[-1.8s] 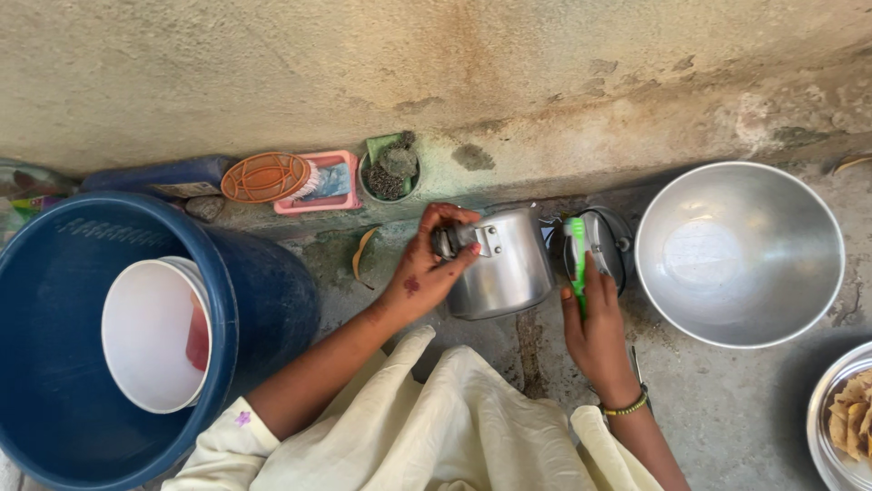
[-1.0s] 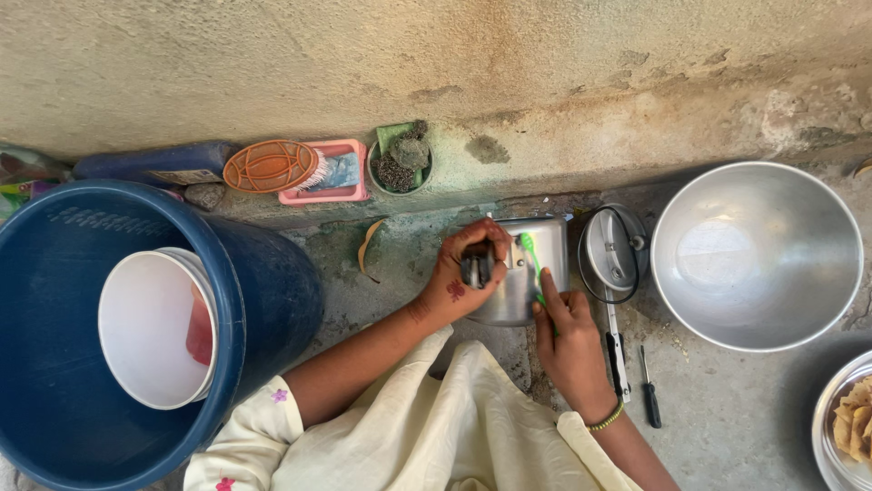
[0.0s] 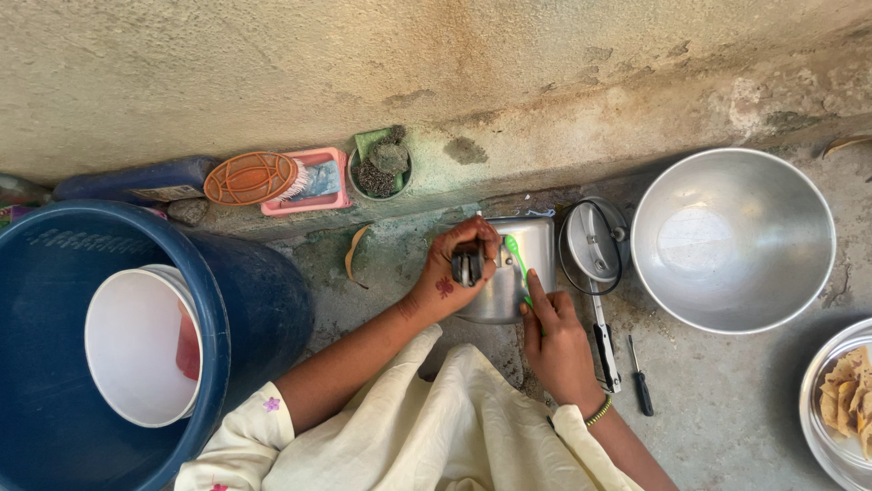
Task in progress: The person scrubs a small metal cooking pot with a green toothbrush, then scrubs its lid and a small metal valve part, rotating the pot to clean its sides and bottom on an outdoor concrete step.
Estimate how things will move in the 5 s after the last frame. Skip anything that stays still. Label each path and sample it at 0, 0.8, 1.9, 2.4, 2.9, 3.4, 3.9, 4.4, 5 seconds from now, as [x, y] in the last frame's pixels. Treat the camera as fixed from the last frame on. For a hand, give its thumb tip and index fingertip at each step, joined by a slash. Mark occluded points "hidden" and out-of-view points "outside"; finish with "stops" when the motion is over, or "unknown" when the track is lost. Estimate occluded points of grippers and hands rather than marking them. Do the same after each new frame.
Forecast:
small metal pot with black handle: [507, 269] [531, 268] [512, 269] [509, 269] stops
green toothbrush: [523, 273] [661, 267] [531, 291] [528, 291] [530, 286] [539, 288] [528, 294] [516, 294] [506, 277]
large empty steel bowl: [733, 241] [753, 234] [785, 217] stops
left hand: [479, 236]/[480, 238] [504, 268]/[503, 255] [495, 266]/[492, 249] [500, 264]/[495, 250] [494, 263]/[494, 246] [492, 261]/[485, 250] [491, 261]/[487, 250] [490, 260]/[483, 249] [486, 256]/[476, 244]
right hand: [525, 311]/[530, 274] [664, 288]/[676, 273] [527, 320]/[534, 280] [526, 321]/[531, 282] [529, 317]/[533, 276] [534, 311]/[539, 270] [527, 324]/[533, 285] [514, 322]/[518, 281] [507, 308]/[510, 267]

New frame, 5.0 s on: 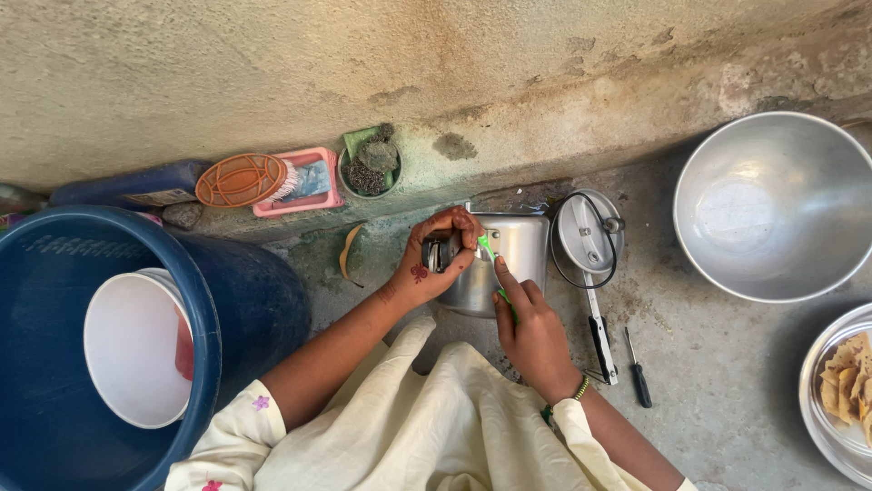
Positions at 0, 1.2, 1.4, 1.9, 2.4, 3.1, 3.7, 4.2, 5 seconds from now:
green toothbrush: [496, 271] [525, 281] [536, 291] [532, 287] [530, 293] [513, 307] [522, 288] [511, 301] [516, 303]
left hand: [475, 251]/[464, 238] [476, 270]/[463, 251] [473, 264]/[454, 246] [471, 266]/[457, 247] [479, 280]/[470, 266] [467, 255]/[455, 238] [470, 256]/[457, 240] [472, 261]/[462, 246] [471, 267]/[457, 254]
right hand: [498, 302]/[500, 262] [531, 310]/[531, 278] [543, 317]/[540, 286] [541, 314]/[535, 283] [539, 320]/[533, 287] [526, 340]/[522, 312] [535, 326]/[534, 298] [528, 335]/[521, 304] [524, 330]/[523, 305]

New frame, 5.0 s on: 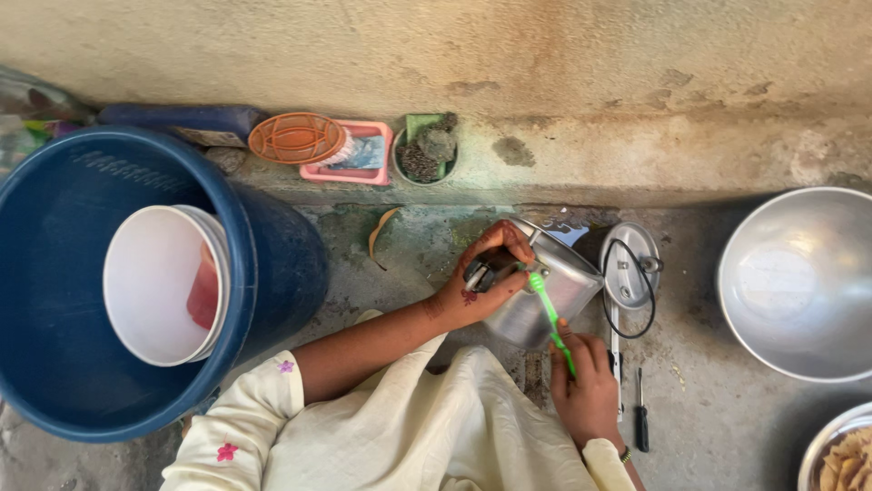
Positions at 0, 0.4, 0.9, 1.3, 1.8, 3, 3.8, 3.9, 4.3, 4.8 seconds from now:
small metal pot with black handle: [537, 284] [524, 277] [508, 265] [504, 267] [502, 266] [504, 259] stops
green toothbrush: [553, 321] [545, 324] [548, 310] [525, 310] [536, 288] [520, 263] [520, 262] [520, 264] [523, 275] [522, 296]
left hand: [526, 277]/[516, 262] [523, 278]/[512, 260] [501, 269]/[495, 230] [503, 256]/[490, 217] [501, 236]/[484, 195] [510, 231]/[497, 179] [509, 231]/[500, 181] [509, 230]/[499, 178] [509, 229]/[496, 175] [505, 225]/[492, 173]
right hand: [555, 349]/[560, 325] [544, 346]/[550, 321] [544, 333]/[553, 308] [527, 332]/[529, 305] [572, 319]/[544, 288] [538, 289]/[538, 268] [537, 287]/[539, 266] [538, 292]/[540, 270] [540, 302]/[544, 281] [534, 320]/[538, 293]

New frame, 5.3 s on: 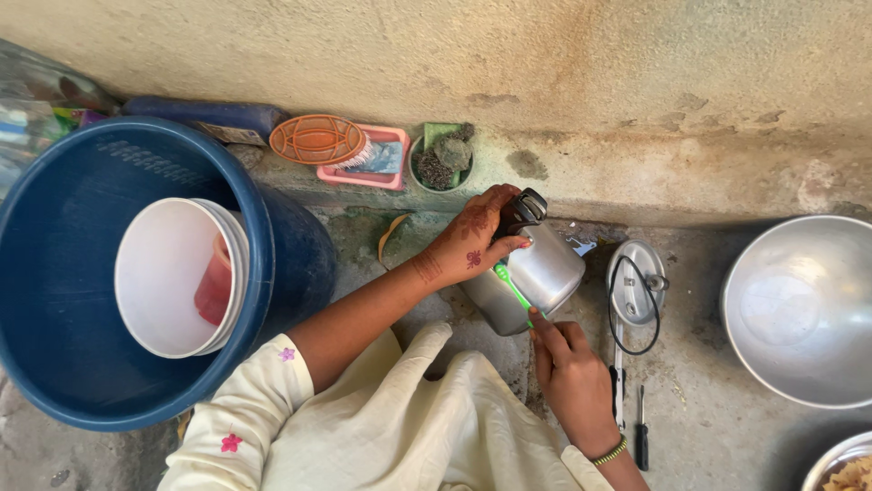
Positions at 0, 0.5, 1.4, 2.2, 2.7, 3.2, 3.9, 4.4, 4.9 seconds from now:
green toothbrush: [520, 299] [512, 290] [505, 280] [511, 304] [515, 290] [516, 298] stops
right hand: [537, 341]/[533, 312] [527, 329]/[524, 301] [511, 308]/[509, 283] [526, 344]/[525, 319] [521, 324]/[520, 300] [524, 331]/[522, 306] [529, 340]/[528, 313] [528, 333]/[527, 307] [534, 341]/[531, 317]

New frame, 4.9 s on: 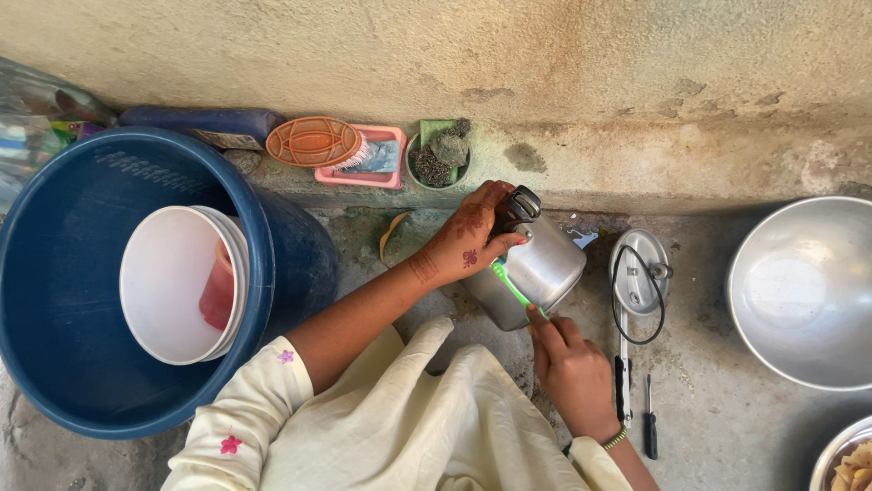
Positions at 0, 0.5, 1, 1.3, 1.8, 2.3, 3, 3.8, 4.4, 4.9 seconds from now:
green toothbrush: [519, 293] [507, 280] [528, 292] [521, 289] [554, 312] [622, 345] [547, 281] [556, 267] [556, 280] [552, 273]
left hand: [522, 239]/[508, 185] [522, 242]/[508, 187] [520, 243]/[507, 191] [521, 242]/[508, 187] [518, 256]/[499, 200] [511, 252]/[496, 224] [513, 246]/[503, 210] [520, 249]/[502, 210] [516, 250]/[497, 207] [522, 248]/[494, 202]
right hand: [534, 334]/[531, 309] [518, 308]/[511, 283] [547, 332]/[539, 304] [535, 319]/[523, 290] [566, 350]/[567, 326] [613, 383]/[635, 349] [623, 328]/[578, 286] [574, 286]/[553, 259] [594, 315]/[568, 280] [582, 306]/[559, 273]

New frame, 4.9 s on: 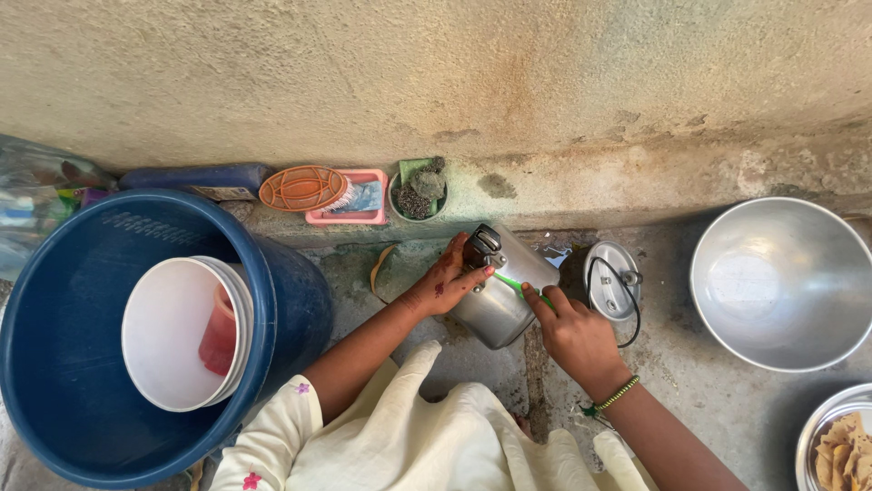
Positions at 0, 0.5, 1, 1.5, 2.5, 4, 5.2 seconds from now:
green toothbrush: [520, 288] [516, 289] [505, 285] [513, 291] [508, 305] [538, 299] [508, 269]
left hand: [493, 268]/[465, 229] [490, 269]/[463, 229] [487, 271]/[466, 233] [486, 270]/[467, 230] [482, 270]/[476, 252] [484, 269]/[477, 247] [487, 279]/[475, 274]
right hand: [549, 315]/[525, 287] [540, 319]/[524, 289] [535, 317]/[516, 286] [548, 329]/[532, 299] [513, 325]/[509, 302] [550, 332]/[549, 300] [526, 304]/[522, 271]

